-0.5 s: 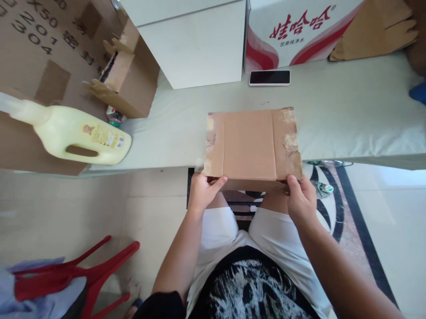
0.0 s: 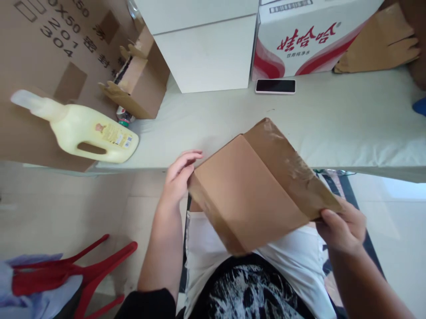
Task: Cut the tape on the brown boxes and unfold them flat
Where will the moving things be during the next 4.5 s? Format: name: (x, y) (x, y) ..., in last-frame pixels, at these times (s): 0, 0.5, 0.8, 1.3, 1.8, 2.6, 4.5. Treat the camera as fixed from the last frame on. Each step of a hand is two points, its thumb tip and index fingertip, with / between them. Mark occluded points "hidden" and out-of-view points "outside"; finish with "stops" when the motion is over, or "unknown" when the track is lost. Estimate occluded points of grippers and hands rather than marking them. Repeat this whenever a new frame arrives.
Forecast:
small brown cardboard box: (256, 191) (257, 197) (254, 204) (239, 194) (250, 204) (275, 174) (373, 47)
left hand: (194, 167)/(199, 163) (218, 178)/(211, 184) (216, 193)/(211, 186) (206, 173)/(211, 175) unknown

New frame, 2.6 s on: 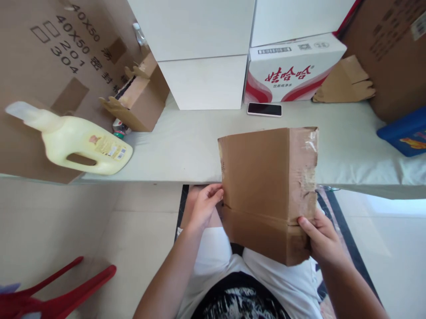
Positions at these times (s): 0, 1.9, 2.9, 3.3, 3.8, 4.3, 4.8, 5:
small brown cardboard box: (268, 191) (342, 87) (336, 71) (339, 68) hidden hidden hidden hidden
small brown cardboard box: (140, 102) (140, 102) (140, 102) (140, 102) (140, 102) (168, 116) (204, 133) (204, 124)
flattened brown cardboard piece: (345, 82) hidden (341, 82) (338, 76) hidden hidden hidden hidden
left hand: (225, 189)/(223, 187) (216, 166)/(216, 158) (215, 165)/(215, 157) (215, 165)/(214, 158) (193, 149)/(194, 144) unknown
right hand: (297, 215)/(287, 201) (290, 144)/(290, 139) (314, 95)/(312, 99) (288, 128)/(287, 120) (264, 148)/(262, 144) (263, 150)/(263, 146) unknown

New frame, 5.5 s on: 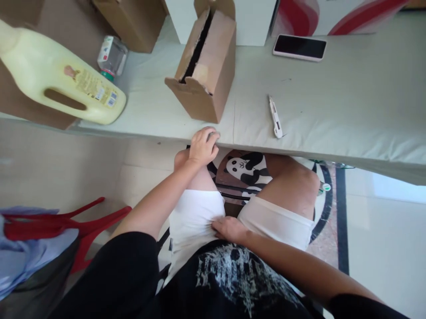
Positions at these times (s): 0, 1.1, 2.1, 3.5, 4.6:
small brown cardboard box: (206, 66) (206, 66) (206, 66) (223, 89) (234, 86)
left hand: (213, 144)/(218, 137) (211, 147)/(219, 137) (211, 149)/(213, 141) (206, 139)/(205, 126) (207, 72)/(196, 59)
right hand: (216, 235)/(215, 231) (214, 211)/(222, 214) (211, 196)/(215, 197) (243, 120)/(242, 103) (269, 117)/(264, 93)

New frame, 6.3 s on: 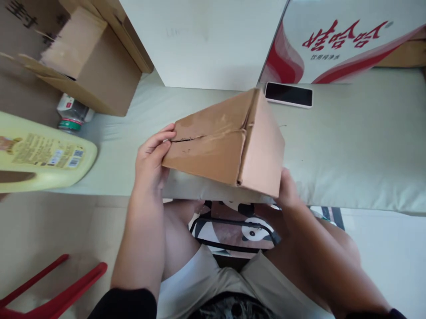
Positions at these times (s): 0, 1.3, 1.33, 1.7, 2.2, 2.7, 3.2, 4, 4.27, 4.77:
white utility knife: hidden (277, 166) (286, 178) (295, 191) (241, 195) (230, 194) (247, 224) (269, 143) stops
small brown cardboard box: (230, 144) (203, 171) (204, 171) (203, 171) (184, 172) (191, 172) (193, 175) (213, 159) (211, 153) (191, 157)
left hand: (174, 140)/(172, 137) (172, 145)/(171, 145) (172, 145)/(171, 145) (171, 146)/(171, 146) (207, 201)/(213, 194) (206, 200)/(209, 195) (203, 199)/(207, 197) (200, 173)/(208, 175) (205, 167)/(213, 167) (163, 162)/(175, 170)
right hand: (271, 169)/(251, 157) (277, 180)/(280, 174) (278, 181)/(281, 177) (284, 215)/(294, 186) (251, 224)/(244, 193) (249, 231)/(234, 199) (274, 267)/(254, 223) (253, 173)/(249, 172) (243, 177)/(231, 169) (239, 188)/(232, 182)

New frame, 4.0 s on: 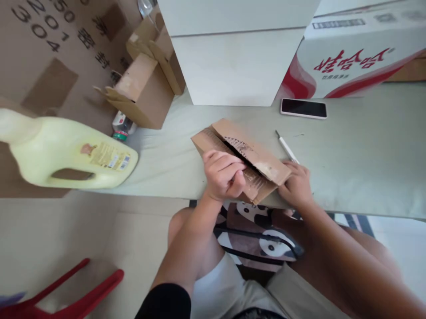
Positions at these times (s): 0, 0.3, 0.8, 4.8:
small brown cardboard box: (240, 161) (239, 156) (227, 157) (249, 142)
left hand: (239, 168)/(243, 172) (243, 163)/(246, 165) (210, 159)/(214, 168) (195, 132)/(207, 140)
right hand: (275, 176)/(269, 176) (266, 179)/(254, 171) (262, 189)/(254, 184) (318, 165)/(298, 159)

